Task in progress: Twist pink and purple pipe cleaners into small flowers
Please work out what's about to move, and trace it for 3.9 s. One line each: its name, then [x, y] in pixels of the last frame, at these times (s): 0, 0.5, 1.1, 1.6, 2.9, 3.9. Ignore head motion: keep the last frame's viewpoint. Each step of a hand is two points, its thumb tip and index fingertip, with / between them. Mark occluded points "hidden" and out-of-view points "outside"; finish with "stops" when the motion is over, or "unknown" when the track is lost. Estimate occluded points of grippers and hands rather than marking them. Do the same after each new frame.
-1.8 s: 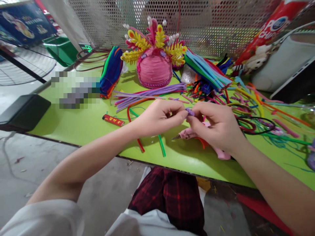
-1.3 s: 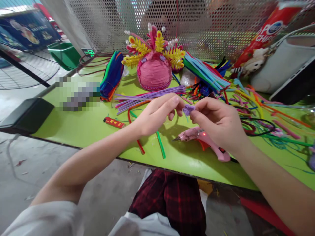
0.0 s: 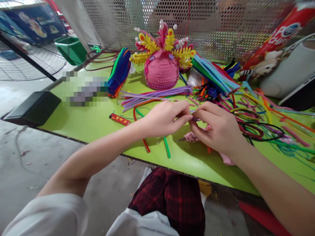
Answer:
small purple pipe cleaner flower: [193, 117] [188, 82] [181, 93] [183, 88] [186, 99] [181, 99]
red-handled scissors: [250, 130] [245, 120] [242, 115] [238, 107] [203, 118] [258, 124]
left hand: [192, 117]/[183, 120] [191, 85]/[190, 84] [181, 93]/[180, 94] [181, 92]/[184, 90] [194, 105]/[190, 104] [184, 104]/[183, 107]
right hand: [193, 120]/[193, 125] [199, 88]/[201, 79] [240, 121]/[238, 118] [236, 111]/[247, 97] [202, 118]/[210, 113] unknown

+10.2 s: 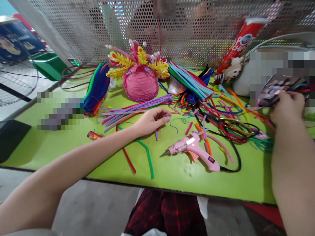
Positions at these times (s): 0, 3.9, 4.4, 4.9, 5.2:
small purple pipe cleaner flower: [168, 116] [160, 121] [160, 120] [163, 120] [167, 127]
black smartphone with white edge: [281, 90] hidden hidden hidden [237, 107]
left hand: [171, 119]/[170, 118] [159, 122]/[165, 118] [161, 122]/[162, 123] [164, 119]/[163, 125] [170, 128]/[164, 131]

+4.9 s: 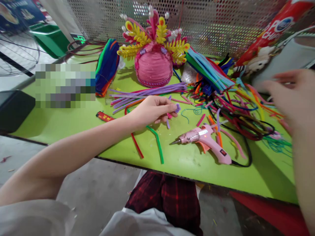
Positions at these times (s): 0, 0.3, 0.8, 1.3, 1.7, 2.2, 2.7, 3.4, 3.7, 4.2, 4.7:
small purple pipe cleaner flower: [177, 108] [183, 115] [185, 122] [187, 120] [187, 123] [186, 123] [185, 123] [183, 120] [185, 119] [184, 125] [187, 117]
left hand: [179, 107]/[176, 113] [187, 116]/[179, 119] [187, 120]/[178, 127] [186, 123]/[175, 131] [184, 127]/[176, 133] [176, 132]/[170, 136] [181, 125]/[181, 126] [177, 122]/[178, 123] [185, 122]/[183, 119] [179, 126]/[182, 126] [184, 120]/[185, 117]
right hand: [261, 75]/[271, 76] [181, 115]/[182, 119] [180, 126]/[184, 127] [184, 127]/[188, 126] [191, 126]/[193, 135] [183, 134]/[185, 138] [190, 123]/[186, 121] [188, 124]/[185, 124] [189, 122]/[189, 122] [187, 127]/[189, 133] [187, 122]/[187, 119]

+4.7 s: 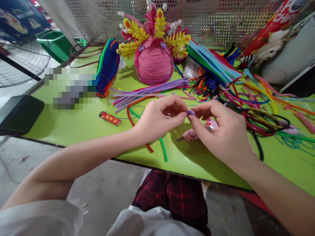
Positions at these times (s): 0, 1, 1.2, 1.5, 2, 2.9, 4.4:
long purple pipe cleaner: hidden [151, 91] [148, 90] [148, 82] [194, 62] [179, 90] [167, 66]
thin translucent white stick: hidden hidden hidden hidden [156, 67] [201, 109] [213, 52]
left hand: [187, 116]/[188, 113] [143, 98]/[143, 98] [139, 95]/[141, 95] [134, 81]/[137, 84] [142, 73]/[146, 78] [169, 114]/[175, 114] [167, 85]/[155, 71]
right hand: [190, 118]/[190, 115] [157, 91]/[156, 89] [153, 92]/[153, 85] [157, 78]/[157, 78] [216, 17]/[219, 28] [190, 68]/[190, 65] [184, 58]/[172, 60]

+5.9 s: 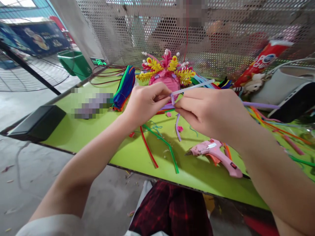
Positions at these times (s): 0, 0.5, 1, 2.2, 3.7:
long purple pipe cleaner: [173, 98] [182, 105] [184, 107] [188, 111] [176, 98]
thin translucent white stick: [193, 87] [190, 108] [200, 112] [215, 120] [186, 98]
left hand: [169, 98]/[170, 98] [175, 111]/[176, 110] [178, 115]/[176, 115] [180, 118]/[182, 117] [172, 101]/[170, 103]
right hand: [182, 106]/[180, 110] [192, 102]/[187, 105] [190, 99]/[188, 100] [190, 106]/[190, 104] unknown

